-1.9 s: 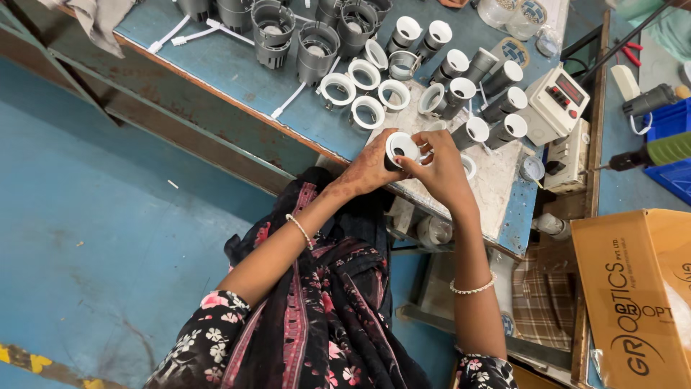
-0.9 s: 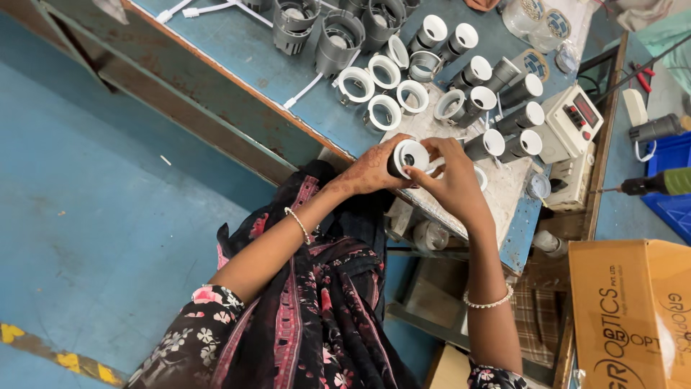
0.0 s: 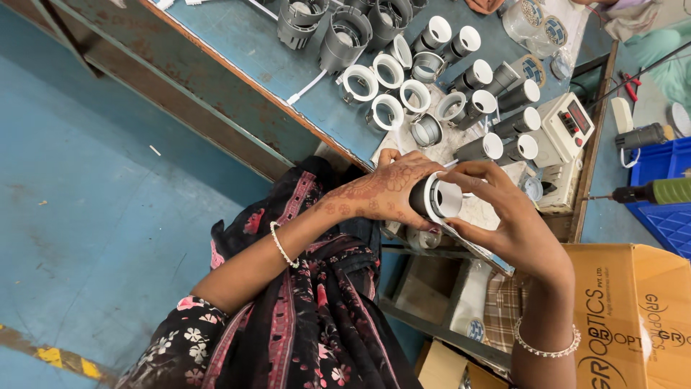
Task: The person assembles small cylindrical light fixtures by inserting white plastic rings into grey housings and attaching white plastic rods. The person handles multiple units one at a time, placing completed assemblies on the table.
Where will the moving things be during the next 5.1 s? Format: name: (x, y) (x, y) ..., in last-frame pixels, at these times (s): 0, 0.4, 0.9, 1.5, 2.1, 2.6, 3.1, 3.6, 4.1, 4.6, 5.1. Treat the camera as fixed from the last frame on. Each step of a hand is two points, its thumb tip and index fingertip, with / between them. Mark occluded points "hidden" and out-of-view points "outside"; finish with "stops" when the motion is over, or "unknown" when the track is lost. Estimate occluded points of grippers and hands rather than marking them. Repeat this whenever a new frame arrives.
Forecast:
grey cylindrical light fixture with white ring: (434, 198) (432, 200) (435, 207) (439, 207) (440, 207) (437, 207) (438, 208) (436, 208) (433, 203) (409, 195) (402, 197)
left hand: (429, 239)/(446, 172) (434, 238)/(443, 176) (435, 244)/(445, 191) (436, 246)/(446, 188) (439, 249)/(451, 195) (434, 248)/(455, 198) (440, 247)/(453, 188) (436, 245)/(444, 187) (429, 230)/(448, 175) (397, 197)/(392, 187) (391, 196)/(385, 189)
right hand: (447, 226)/(442, 176) (443, 228)/(438, 180) (442, 227)/(451, 184) (455, 224)/(455, 181) (461, 228)/(456, 188) (466, 231)/(451, 182) (450, 233)/(452, 186) (440, 231)/(451, 185) (446, 207)/(444, 202) (411, 209)/(425, 202) (401, 206)/(414, 203)

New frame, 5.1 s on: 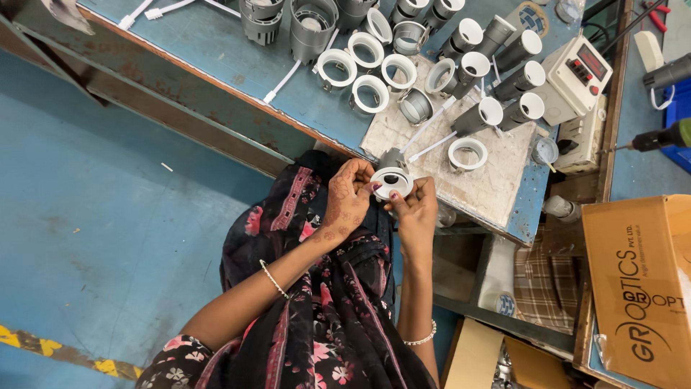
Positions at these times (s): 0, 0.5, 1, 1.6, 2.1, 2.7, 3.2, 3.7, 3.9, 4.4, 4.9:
grey cylindrical light fixture with white ring: (391, 183) (390, 178) (390, 185) (395, 163) (390, 167) (392, 170) (392, 168) (401, 151) (406, 145) stops
left hand: (380, 183)/(373, 177) (382, 179)/(379, 164) (385, 184)/(380, 175) (389, 155)/(385, 145) (376, 168)/(369, 162) (377, 180)/(373, 173) (376, 176)/(371, 167) (402, 173)/(405, 130) (406, 169)/(411, 129) (404, 170)/(408, 129) (406, 169)/(413, 125)
right hand: (391, 193)/(405, 187) (397, 186)/(410, 179) (400, 191)/(409, 186) (410, 162)/(415, 158) (405, 171)/(403, 176) (393, 181)/(399, 181) (394, 178)/(400, 181) (404, 164)/(422, 148) (404, 155)/(423, 135) (397, 152)/(418, 131) (399, 153)/(420, 125)

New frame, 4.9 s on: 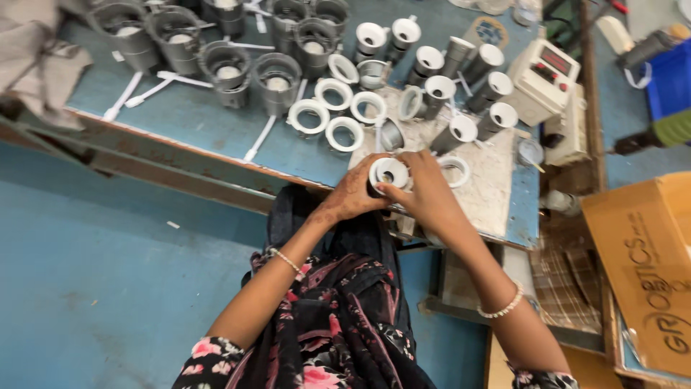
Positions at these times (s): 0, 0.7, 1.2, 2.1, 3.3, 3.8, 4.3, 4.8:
grey cylindrical light fixture with white ring: (388, 177) (408, 149) (464, 16) outside hidden hidden hidden hidden
left hand: (393, 201)/(392, 157) (418, 179)/(411, 126) (491, 40)/(459, 1) outside unknown
right hand: (382, 188)/(397, 158) (431, 162)/(450, 129) (484, 160)/(480, 168) (498, 148)/(492, 157) (501, 147)/(495, 156) (495, 150)/(489, 159) (490, 152)/(483, 162) (489, 152)/(482, 161)

